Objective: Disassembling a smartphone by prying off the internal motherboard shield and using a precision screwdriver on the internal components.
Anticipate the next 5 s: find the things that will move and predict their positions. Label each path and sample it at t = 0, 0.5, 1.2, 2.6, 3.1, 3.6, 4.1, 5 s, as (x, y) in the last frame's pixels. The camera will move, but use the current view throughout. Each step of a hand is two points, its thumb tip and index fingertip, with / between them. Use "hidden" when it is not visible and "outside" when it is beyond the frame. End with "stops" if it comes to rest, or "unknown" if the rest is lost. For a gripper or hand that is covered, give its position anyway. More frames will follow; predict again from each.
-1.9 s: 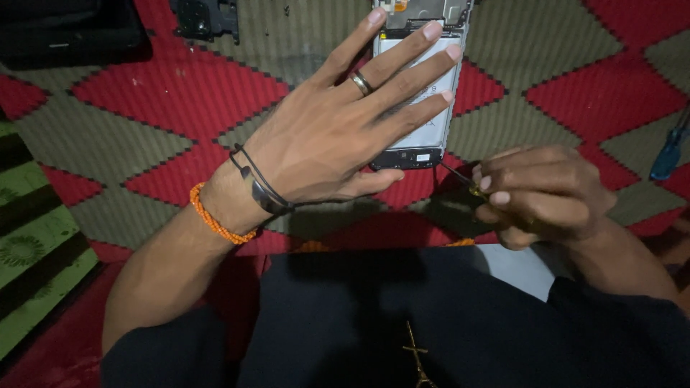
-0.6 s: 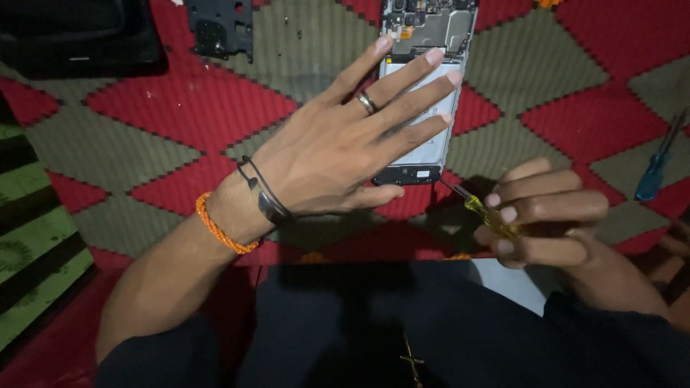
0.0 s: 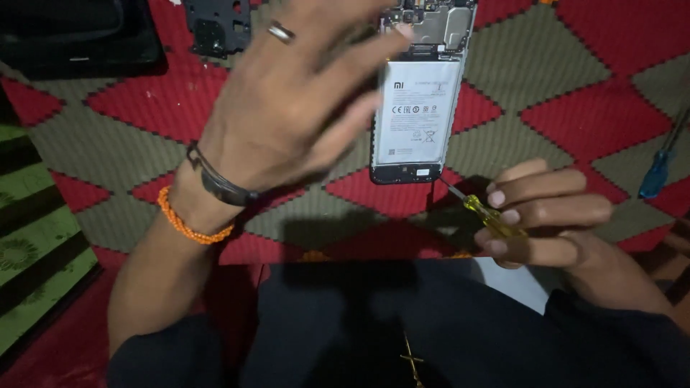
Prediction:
yellow-handled precision screwdriver: (481, 210) (476, 211) (465, 218) (469, 215) (473, 208) (474, 213) (472, 207) (476, 208)
left hand: (383, 83)/(394, 35) (384, 91)/(388, 41) (377, 84)/(389, 40) (393, 74)/(384, 47) stops
right hand: (483, 221)/(499, 241) (473, 233)/(495, 243) (481, 263)/(479, 253) (492, 252)/(489, 267) (493, 246)/(493, 253) (474, 246)/(493, 257) (485, 244)/(503, 232) (489, 247)/(494, 251)

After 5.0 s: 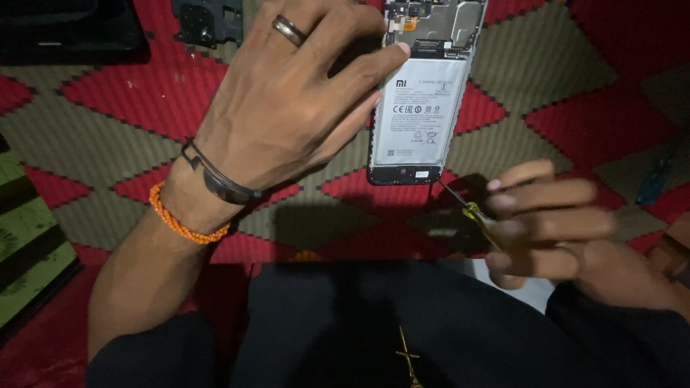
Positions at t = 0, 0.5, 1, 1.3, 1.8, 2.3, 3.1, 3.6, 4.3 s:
yellow-handled precision screwdriver: (477, 216) (485, 214) (476, 199) (476, 198) (469, 210) (472, 216) (471, 206) stops
right hand: (489, 257)/(494, 261) (496, 249)/(517, 258) (502, 225)/(512, 237) (496, 216)/(509, 236) (459, 236)/(508, 260) (490, 273)/(488, 261) (472, 237)/(499, 241) (480, 234)/(499, 241) (485, 225)/(508, 240)

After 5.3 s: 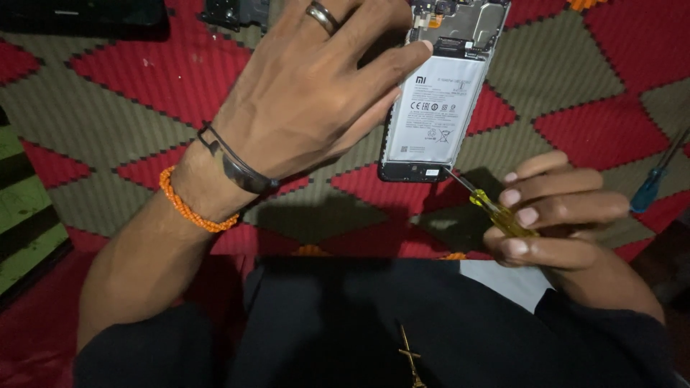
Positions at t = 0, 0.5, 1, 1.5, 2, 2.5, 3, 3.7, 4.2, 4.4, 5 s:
right hand: (500, 233)/(524, 239) (492, 239)/(507, 249) (520, 242)/(524, 243) (512, 244)/(515, 241) (519, 242)/(526, 235) (517, 233)/(523, 237) (508, 227)/(519, 237) (496, 240)/(509, 245) (508, 243)/(518, 243) (512, 243)/(521, 239) (503, 231)/(526, 245)

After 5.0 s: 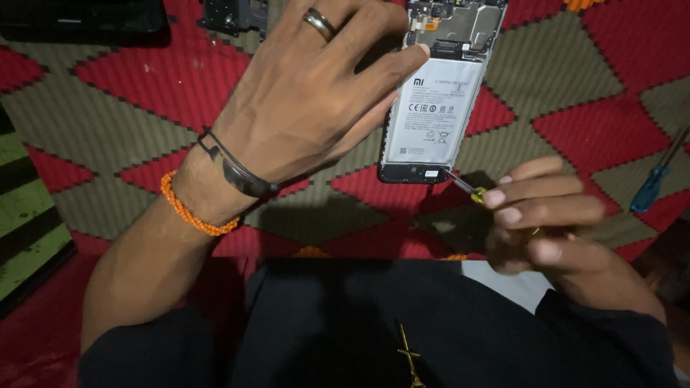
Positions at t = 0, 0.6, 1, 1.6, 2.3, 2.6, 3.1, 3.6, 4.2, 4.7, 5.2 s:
yellow-handled precision screwdriver: (481, 197) (485, 202) (498, 201) (414, 212) (405, 212) (403, 225) (408, 216) (406, 219) (403, 213) (391, 225) (396, 215)
left hand: (413, 78)/(412, 47) (415, 78)/(412, 44) (414, 76)/(411, 46) (391, 80)/(398, 51) (400, 76)/(394, 51) (400, 77)/(396, 51) (385, 73)/(392, 52) (397, 77)/(392, 51) (395, 74)/(390, 49) (403, 76)/(397, 44) (393, 65)/(399, 43)
right hand: (502, 231)/(524, 244) (503, 230)/(514, 234) (530, 248)/(553, 246) (445, 256)/(461, 254) (424, 244)/(440, 255) (400, 248)/(421, 272) (426, 262)/(429, 261) (411, 246)/(433, 253) (416, 243)/(431, 250) (406, 256)/(405, 261) (417, 265)/(423, 262)

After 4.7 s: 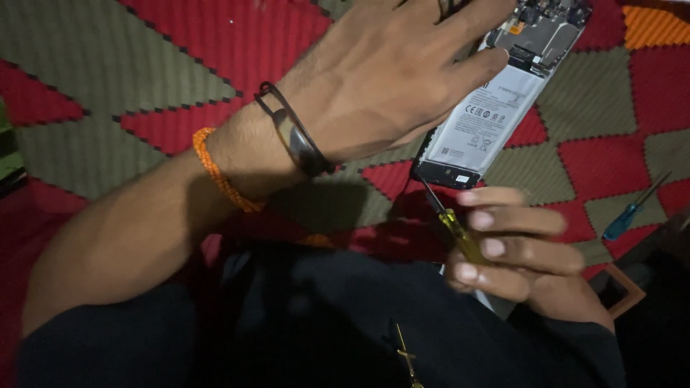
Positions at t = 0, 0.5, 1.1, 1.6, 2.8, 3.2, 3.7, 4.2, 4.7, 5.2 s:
yellow-handled precision screwdriver: (452, 224) (454, 214) (454, 227) (455, 225) (459, 221) (462, 225) (459, 216) (460, 221) (465, 222) (469, 223)
left hand: (481, 72)/(494, 37) (472, 59)/(495, 37) (485, 81)/(500, 40) (480, 77)/(501, 41) (482, 80)/(497, 42) (488, 84)/(504, 47) (489, 74)/(512, 45) (494, 68)/(509, 41) (494, 77)/(510, 42) (478, 78)/(512, 47)
right hand: (465, 258)/(467, 263) (471, 268)/(480, 266) (453, 259)/(461, 279) (448, 255)/(462, 281) (463, 249)/(478, 275) (455, 247)/(480, 270) (464, 250)/(480, 267) (452, 247)/(483, 276) (461, 250)/(497, 273) (463, 254)/(492, 267)

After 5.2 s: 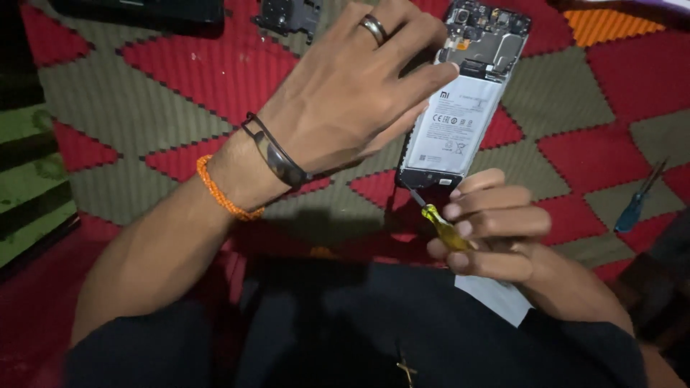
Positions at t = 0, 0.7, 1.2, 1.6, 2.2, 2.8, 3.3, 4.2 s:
right hand: (434, 247)/(459, 257) (439, 239)/(469, 259) (428, 246)/(451, 263) (440, 253)/(451, 261) (450, 269)/(443, 259) (435, 257)/(442, 260) (446, 258)/(454, 251) (441, 244)/(431, 243)

